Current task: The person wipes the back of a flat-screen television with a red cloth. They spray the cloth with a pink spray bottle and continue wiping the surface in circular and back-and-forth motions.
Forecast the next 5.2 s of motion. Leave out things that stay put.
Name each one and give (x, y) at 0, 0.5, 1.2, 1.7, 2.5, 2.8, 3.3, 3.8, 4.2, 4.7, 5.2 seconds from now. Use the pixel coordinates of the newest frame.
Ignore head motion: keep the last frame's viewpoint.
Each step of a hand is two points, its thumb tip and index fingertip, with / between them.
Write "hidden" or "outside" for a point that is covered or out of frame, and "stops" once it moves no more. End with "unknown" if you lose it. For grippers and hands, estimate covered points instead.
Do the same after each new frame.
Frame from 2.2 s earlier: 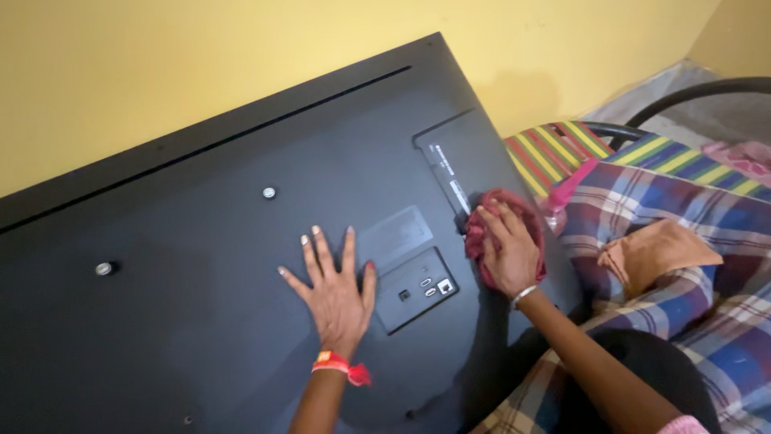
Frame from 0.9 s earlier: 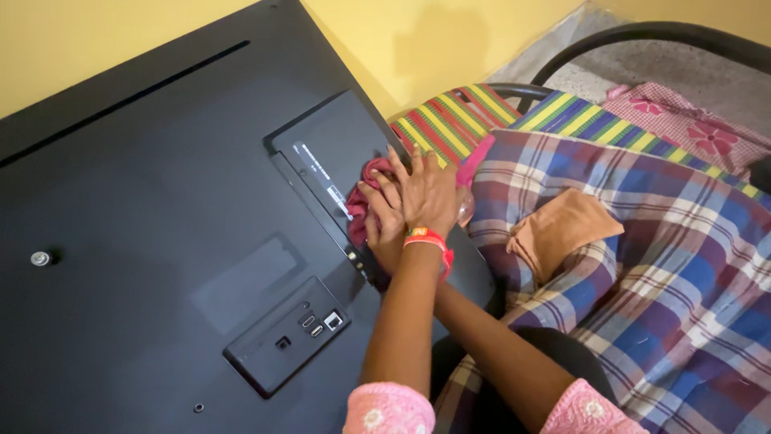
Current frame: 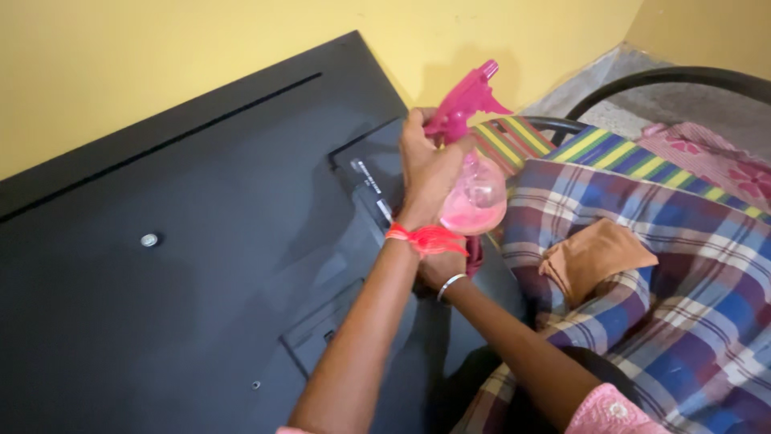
dark red cloth: (470, 253) (441, 222) (236, 176) (257, 187) (311, 186) (306, 186) (297, 182) (302, 182) (291, 186) (293, 188) (305, 172)
pink spray bottle: (469, 163) (235, 223) (178, 280) (192, 304) (176, 335) (189, 336) (178, 328) (161, 327) (190, 329) (175, 332) (174, 343)
left hand: (471, 133)/(448, 114) (217, 158)/(188, 174) (133, 226)/(90, 221) (155, 240)/(158, 217) (186, 264)/(202, 233) (206, 266)/(222, 239) (190, 254)/(204, 245) (166, 259)/(184, 250) (202, 267)/(222, 248) (174, 264)/(192, 252) (178, 273)/(195, 268)
right hand: (410, 249)/(411, 228) (417, 226)/(411, 200) (213, 181)/(215, 135) (229, 210)/(221, 174) (325, 151)/(289, 148) (318, 160)/(282, 152) (302, 142)/(274, 147) (313, 142)/(282, 149) (298, 145)/(267, 153) (302, 146)/(270, 156) (319, 134)/(291, 140)

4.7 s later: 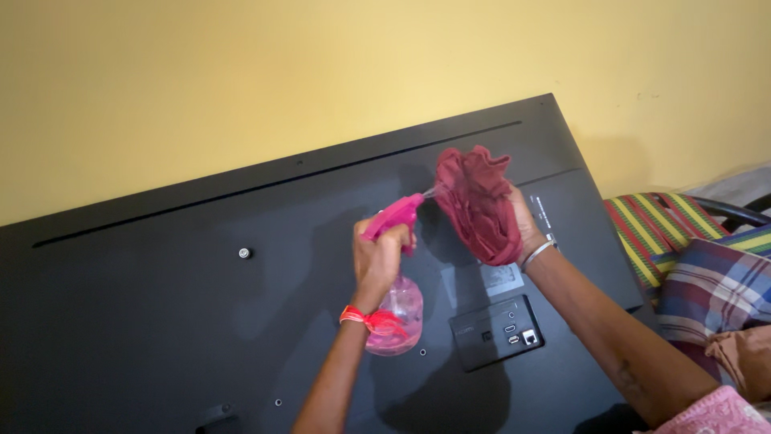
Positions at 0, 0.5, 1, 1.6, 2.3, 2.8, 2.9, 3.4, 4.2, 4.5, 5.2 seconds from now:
dark red cloth: (477, 205) (487, 195) (493, 197) (504, 218) (420, 213) (487, 205) (510, 187) (660, 213) (742, 241) (668, 236) (495, 184)
pink spray bottle: (393, 283) (391, 291) (394, 280) (372, 302) (385, 309) (391, 310) (408, 312) (534, 279) (688, 278) (652, 276) (652, 276)
left hand: (402, 234)/(412, 230) (403, 242)/(412, 242) (386, 231)/(395, 210) (357, 249)/(369, 229) (363, 255)/(376, 241) (385, 264)/(393, 240) (404, 263)/(412, 237) (528, 230)/(534, 216) (691, 229)/(667, 218) (614, 233)/(616, 223) (387, 213)/(370, 186)
right hand: (498, 173)/(465, 176) (513, 167)/(482, 168) (467, 191)/(474, 163) (485, 232)/(482, 205) (403, 237)/(397, 210) (478, 217)/(470, 191) (509, 182)/(504, 167) (670, 195)/(663, 190) (760, 223)/(749, 216) (681, 227)/(673, 212) (481, 194)/(476, 173)

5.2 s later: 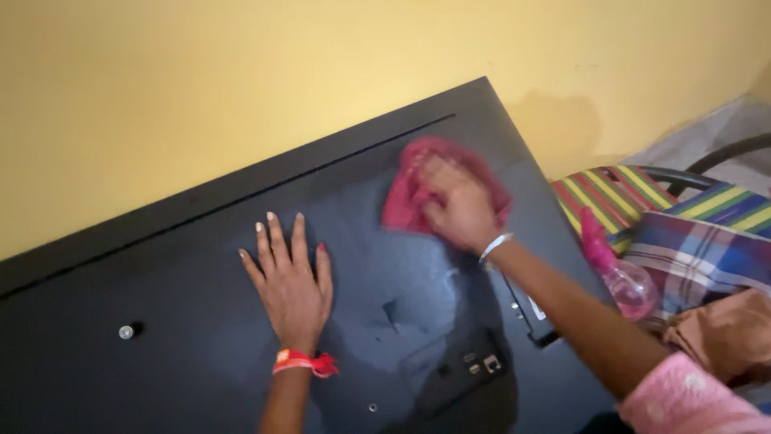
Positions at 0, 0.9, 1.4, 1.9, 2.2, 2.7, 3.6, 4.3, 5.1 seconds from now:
dark red cloth: (442, 190) (400, 188) (440, 140) (425, 134) (500, 114) (348, 184) (275, 190) (466, 141) (483, 123)
left hand: (320, 247)/(295, 217) (263, 233)/(239, 206) (263, 237)/(235, 210) (265, 237)/(235, 208) (265, 234)/(236, 208) (261, 240)/(235, 212) (265, 240)/(228, 214) (257, 235)/(229, 218) (252, 239)/(229, 219)
right hand: (428, 204)/(420, 181) (385, 205)/(376, 166) (423, 141)/(429, 135) (409, 124)/(399, 102) (481, 103)/(478, 96) (332, 206)/(310, 178) (254, 207)/(246, 186) (437, 139)/(444, 128) (458, 118)/(465, 111)

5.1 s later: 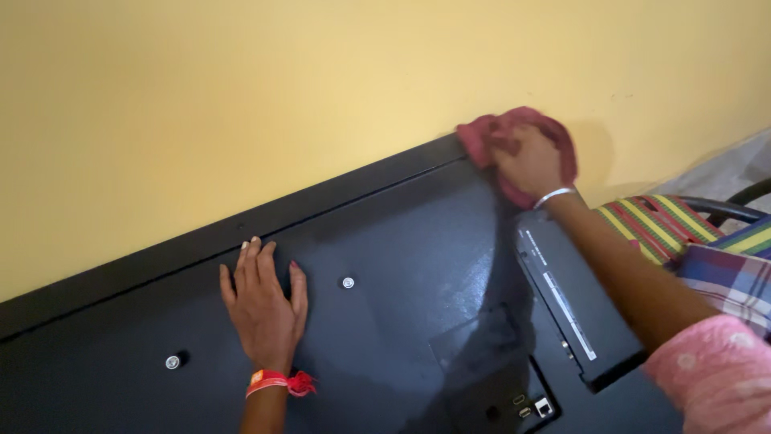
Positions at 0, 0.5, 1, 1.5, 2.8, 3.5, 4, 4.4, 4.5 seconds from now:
dark red cloth: (519, 152) (534, 208) (415, 303) (441, 202) (309, 272) (299, 363) (257, 231) (287, 372) (299, 384)
left hand: (293, 264)/(270, 244) (293, 263)/(268, 243) (296, 311)/(273, 271) (285, 334)/(253, 295) (219, 321)/(160, 296) (212, 333)/(163, 297) (183, 346)/(127, 319) (168, 351)/(123, 323) (167, 352)/(123, 323)
right hand: (494, 147)/(500, 139) (516, 210)/(512, 195) (399, 345)/(388, 316) (416, 219)/(405, 175) (279, 297)/(265, 265) (288, 401)/(268, 378) (226, 246)/(233, 226) (276, 409)/(259, 391) outside/(270, 411)

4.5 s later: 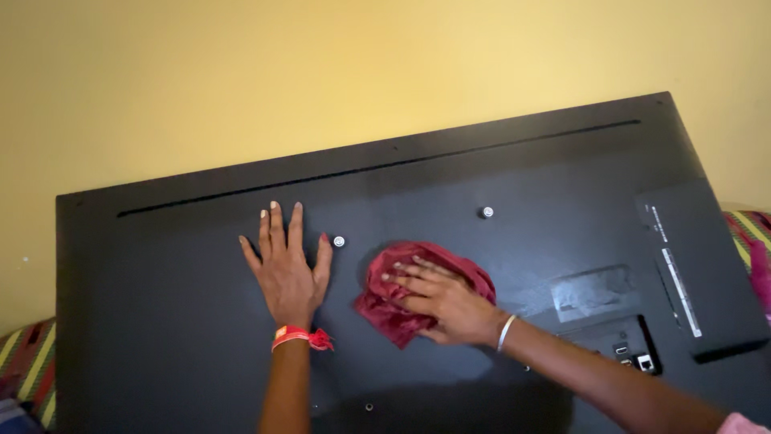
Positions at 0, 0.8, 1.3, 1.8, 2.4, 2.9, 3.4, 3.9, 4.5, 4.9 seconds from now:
dark red cloth: (422, 289) (321, 198) (414, 179) (279, 202) (448, 165) (267, 190) (309, 186) (328, 171) (284, 213) (323, 170)
left hand: (323, 236)/(295, 204) (291, 232)/(239, 211) (290, 233)/(251, 213) (279, 232)/(213, 225) (264, 258)/(237, 233) (193, 258)/(163, 244) (196, 262)/(160, 247) (174, 268)/(120, 246) (162, 271)/(114, 249) (159, 269)/(112, 249)
right hand: (415, 330)/(397, 305) (310, 227)/(293, 203) (395, 203)/(395, 177) (264, 258)/(224, 211) (426, 195)/(421, 127) (244, 222)/(229, 178) (296, 206)/(276, 177) (300, 206)/(292, 156) (281, 247)/(249, 224) (297, 198)/(290, 151)

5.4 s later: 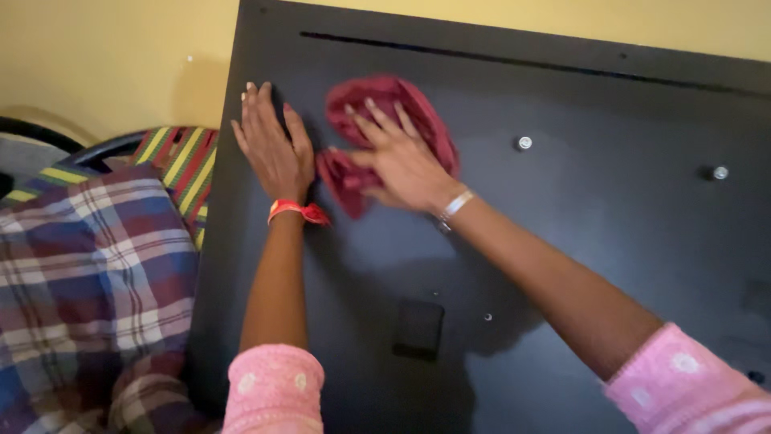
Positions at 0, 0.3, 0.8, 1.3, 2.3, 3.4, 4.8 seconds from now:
dark red cloth: (384, 142) (476, 104) (354, 42) (291, 100) (311, 53) (371, 101) (443, 184)
left hand: (288, 108)/(265, 84) (294, 110)/(267, 87) (290, 112)/(255, 84) (267, 113)/(223, 87) (236, 171)/(211, 147) (199, 210)/(214, 188) (361, 193)/(333, 152)
right hand: (366, 195)/(344, 153) (444, 120)/(471, 44) (328, 64)/(346, 9) (266, 129)/(252, 108) (286, 76)/(294, 21) (344, 130)/(353, 66) (419, 217)/(414, 159)

